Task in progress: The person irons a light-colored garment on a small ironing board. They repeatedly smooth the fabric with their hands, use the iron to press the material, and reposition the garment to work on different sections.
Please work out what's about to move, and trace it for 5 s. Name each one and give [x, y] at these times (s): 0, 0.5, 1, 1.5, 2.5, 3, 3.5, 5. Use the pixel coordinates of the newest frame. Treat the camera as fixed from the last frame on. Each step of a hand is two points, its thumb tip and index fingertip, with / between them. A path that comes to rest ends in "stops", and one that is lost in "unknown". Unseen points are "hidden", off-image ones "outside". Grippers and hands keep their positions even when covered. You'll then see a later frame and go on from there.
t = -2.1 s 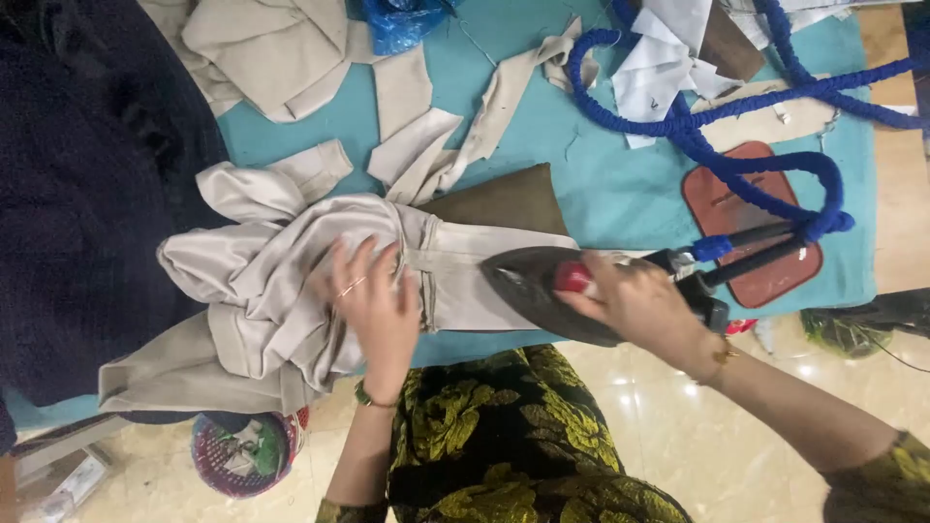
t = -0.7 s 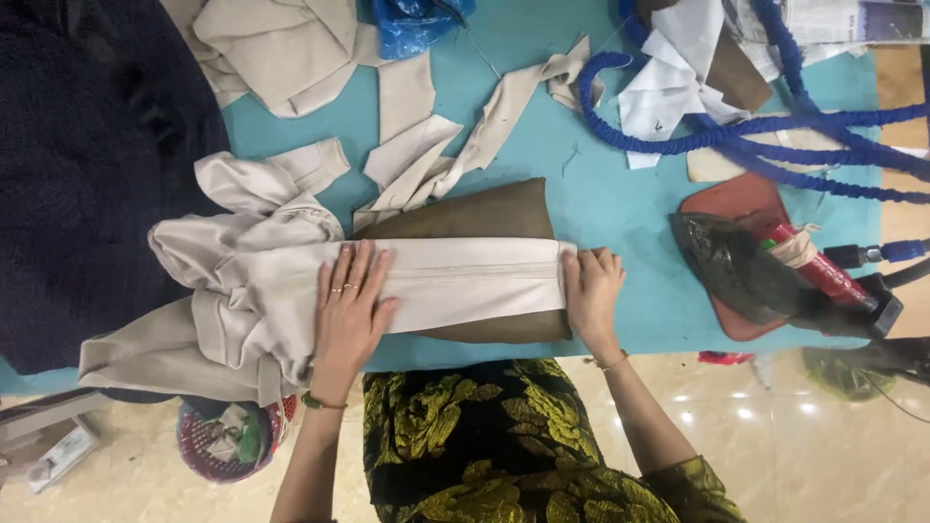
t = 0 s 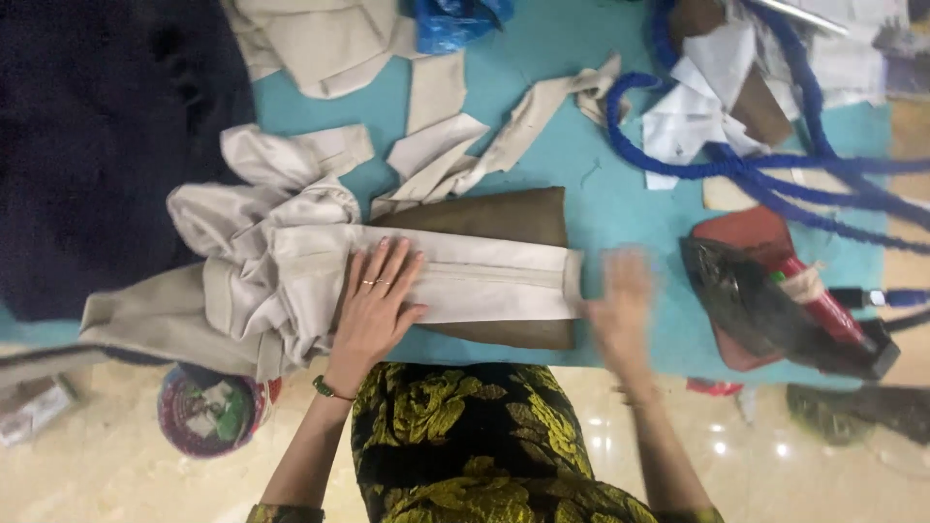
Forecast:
steam iron with red handle and blue hose: [777, 305] [771, 301] [526, 290] [520, 285] [551, 303] [611, 351] [566, 278] [773, 321]
light beige garment: [305, 276] [289, 271] [273, 273] [282, 257] [287, 257] [283, 260] [289, 252] [290, 261]
left hand: [432, 306]/[424, 254] [372, 279]/[357, 248] [333, 276]/[320, 249] [320, 272]/[319, 247] [298, 268]/[276, 244] [272, 270]/[247, 253] [293, 275]/[256, 250] [346, 280]/[329, 251]
right hand: [631, 326]/[640, 264] [769, 281]/[788, 251] [514, 301]/[543, 270] [502, 303]/[526, 269] [520, 312]/[548, 282] [594, 356]/[627, 327] [527, 278]/[559, 253] [590, 290]/[595, 280]

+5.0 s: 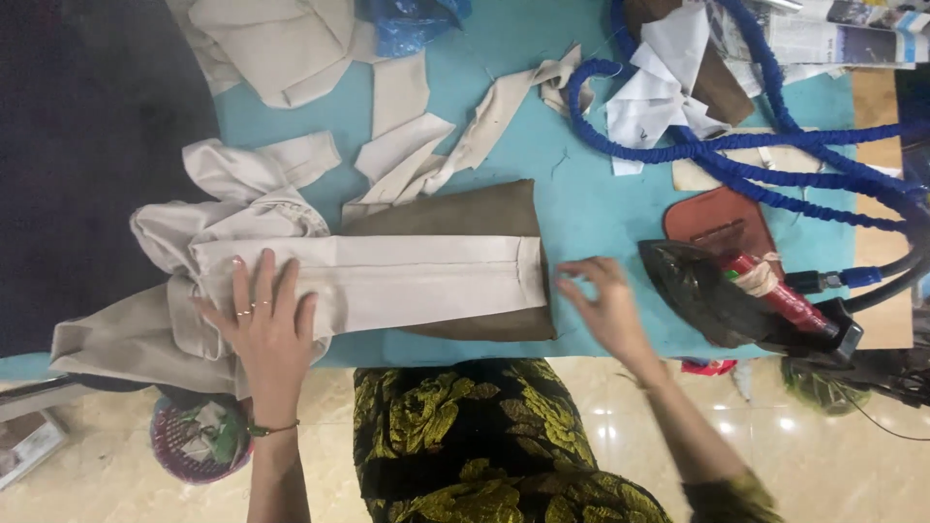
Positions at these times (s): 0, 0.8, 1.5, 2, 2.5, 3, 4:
steam iron with red handle and blue hose: [738, 295] [738, 295] [738, 295] [738, 295] [672, 291] [541, 263] [677, 283]
light beige garment: [254, 276] [210, 250] [245, 275] [254, 272] [255, 269] [246, 269] [250, 275]
left hand: [314, 291]/[295, 263] [187, 163]/[173, 152] [399, 311]/[398, 275] [457, 313]/[442, 258] [516, 338]/[516, 299] [365, 302]/[357, 290] [510, 303]/[510, 269]
right hand: [560, 281]/[565, 271] [597, 187]/[623, 177] [521, 295]/[523, 246] [662, 276]/[696, 241] [668, 277]/[685, 264] [526, 265]/[547, 235] [661, 268]/[684, 255]

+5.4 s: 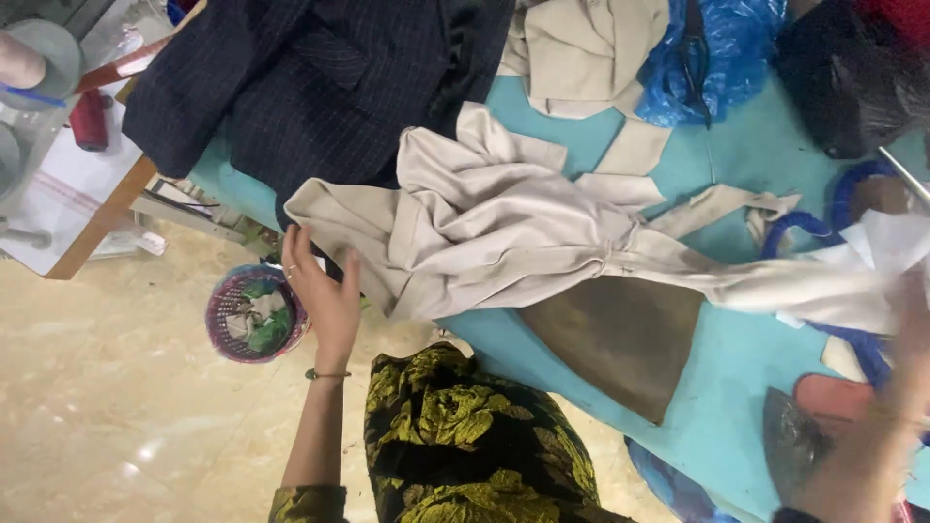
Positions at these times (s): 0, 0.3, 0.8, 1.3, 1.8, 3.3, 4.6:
light beige garment: [494, 232] [488, 228] [481, 249] [519, 266] [586, 294] [505, 287] [523, 251]
left hand: [357, 256]/[312, 227] [343, 227]/[320, 210] [425, 287]/[416, 273] [428, 266]/[434, 267] [548, 324]/[517, 249] [435, 190]/[385, 151] [531, 312]/[536, 273]
right hand: [864, 264]/[882, 264] [568, 234]/[581, 194] [487, 162]/[503, 145] [608, 308]/[601, 308] [664, 356]/[667, 335] [641, 425]/[650, 403] [842, 374]/[843, 363]

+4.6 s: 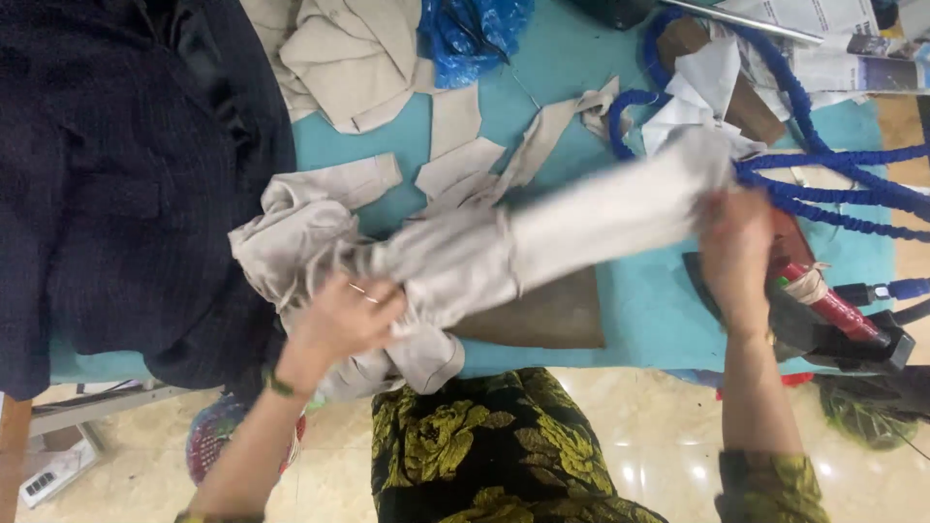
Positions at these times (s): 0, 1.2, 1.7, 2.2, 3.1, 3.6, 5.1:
steam iron with red handle and blue hose: [792, 308] [792, 308] [792, 308] [792, 308] [792, 308] [792, 308] [722, 335]
light beige garment: [385, 276] [304, 264] [448, 163] [455, 176] [462, 179] stops
left hand: [413, 331]/[400, 292] [162, 134]/[157, 125] [567, 208]/[570, 183] [492, 276]/[482, 291] [539, 336]/[536, 309] [544, 340]/[546, 302] [575, 338]/[572, 296]
right hand: [715, 219]/[709, 209] [557, 418]/[570, 415] [577, 440]/[579, 426] [589, 250]/[587, 258] [567, 310]/[573, 296] [573, 288]/[580, 282] [726, 335]/[732, 302]

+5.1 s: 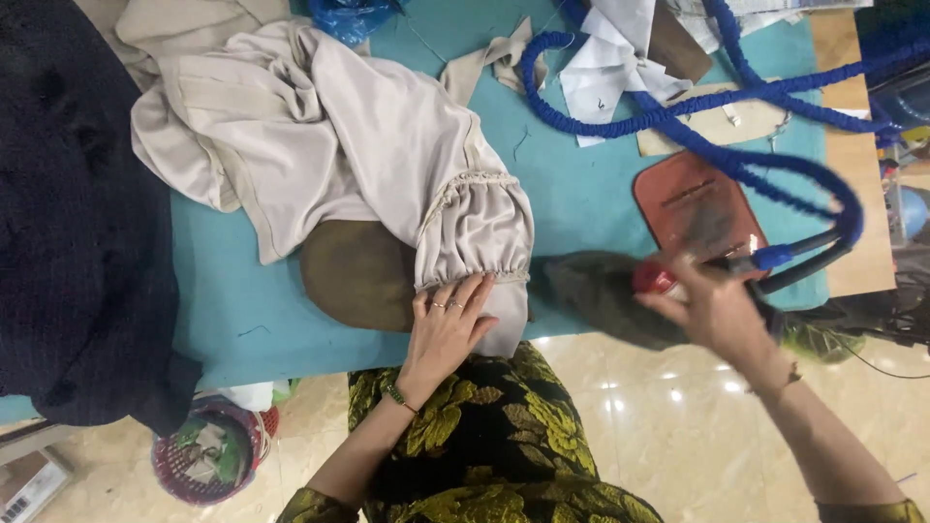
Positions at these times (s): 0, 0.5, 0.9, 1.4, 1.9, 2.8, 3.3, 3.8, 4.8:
steam iron with red handle and blue hose: [647, 295] [597, 296] [568, 302] [537, 308] [507, 312] [518, 310] [510, 317] [496, 311] [497, 307]
left hand: [498, 317]/[489, 274] [490, 319]/[487, 277] [418, 282]/[414, 259] [410, 281]/[406, 266] [275, 258]/[283, 255] [293, 267]/[294, 253] [235, 275]/[272, 271] [241, 275]/[278, 276] [244, 274]/[282, 276]
right hand: [645, 299]/[652, 261] [577, 316]/[586, 280] [550, 321]/[556, 283] [515, 330]/[521, 290] [478, 325]/[493, 290] [492, 331]/[510, 296] [479, 339]/[496, 303] [462, 333]/[486, 296] [455, 328]/[481, 296]

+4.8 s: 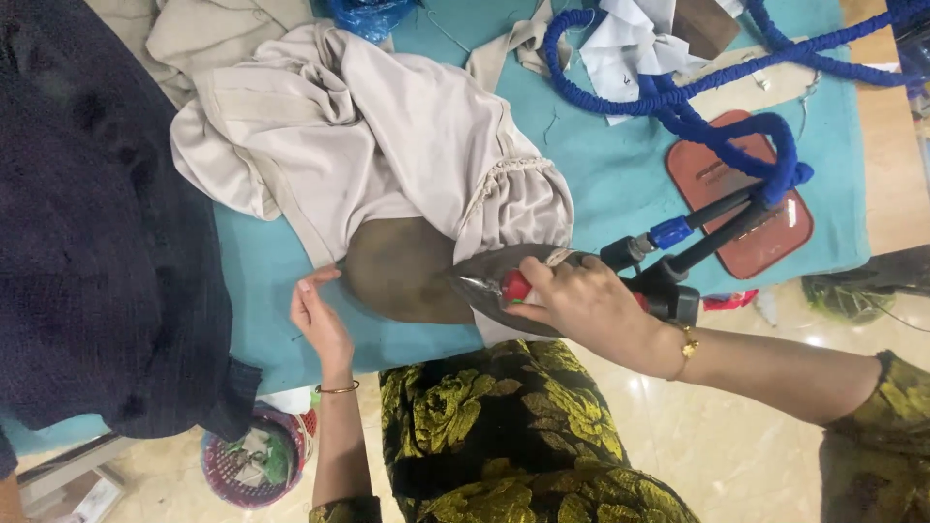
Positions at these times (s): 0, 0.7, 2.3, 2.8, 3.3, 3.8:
steam iron with red handle and blue hose: [552, 291] [728, 261] [762, 196] stops
light beige garment: [385, 145] [385, 145] [459, 132] [395, 171] [405, 161] [407, 170]
left hand: [298, 279]/[332, 278] [351, 260]/[345, 249] unknown
right hand: [511, 314]/[534, 281] [704, 230]/[722, 214] [732, 322]/[739, 323] [568, 291]/[573, 272] [575, 279]/[583, 264] [537, 235]/[532, 231]

